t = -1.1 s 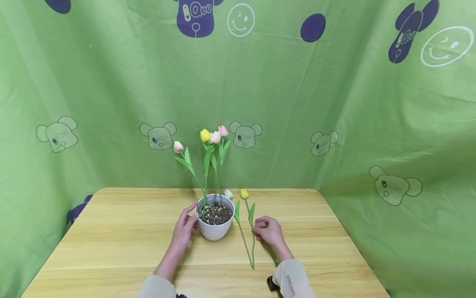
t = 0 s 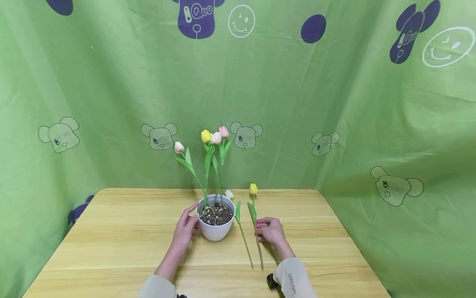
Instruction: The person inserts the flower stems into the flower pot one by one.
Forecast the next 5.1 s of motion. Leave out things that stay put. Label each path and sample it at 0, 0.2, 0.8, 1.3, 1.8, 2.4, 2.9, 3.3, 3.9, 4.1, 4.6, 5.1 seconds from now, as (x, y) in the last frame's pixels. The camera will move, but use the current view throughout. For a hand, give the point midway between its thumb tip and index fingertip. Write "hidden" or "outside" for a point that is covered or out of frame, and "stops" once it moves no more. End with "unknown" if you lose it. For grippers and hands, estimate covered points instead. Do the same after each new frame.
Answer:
yellow tulip stem: (255, 222) (256, 219) (259, 212) (259, 203) (260, 190) (252, 170) (241, 172) (237, 175) (228, 176) (229, 177) (225, 179) (225, 180)
right hand: (267, 225) (268, 222) (271, 217) (269, 208) (268, 196) (260, 178) (249, 180) (245, 183) (239, 185) stops

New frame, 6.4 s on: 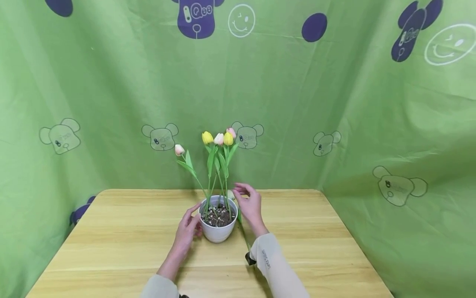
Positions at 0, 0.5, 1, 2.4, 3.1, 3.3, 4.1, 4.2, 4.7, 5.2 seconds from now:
white tulip stem: (241, 224) (241, 224) (241, 224) (245, 224) (253, 210) (255, 206) (258, 189) (257, 188) (253, 178) (247, 172)
right hand: (246, 187) (257, 198) (256, 217) (258, 226) (265, 214) (266, 211) (267, 197) (267, 196) (262, 186) (255, 180)

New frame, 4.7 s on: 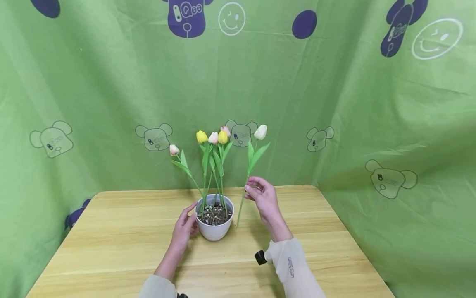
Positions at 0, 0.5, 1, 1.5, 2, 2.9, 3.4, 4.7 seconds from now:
white tulip stem: (248, 175) (242, 170) (234, 170) (227, 174) (223, 176) (220, 179) (218, 180) (215, 181)
right hand: (258, 183) (250, 177) (243, 178) (238, 182) (235, 183) (231, 187) (229, 188) (225, 189)

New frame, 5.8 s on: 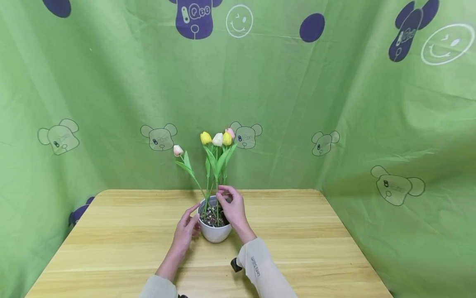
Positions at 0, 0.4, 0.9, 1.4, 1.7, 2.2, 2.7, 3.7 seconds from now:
right hand: (229, 190) (230, 191) (230, 190) (231, 190) (231, 191) (233, 191) (239, 193) (244, 207)

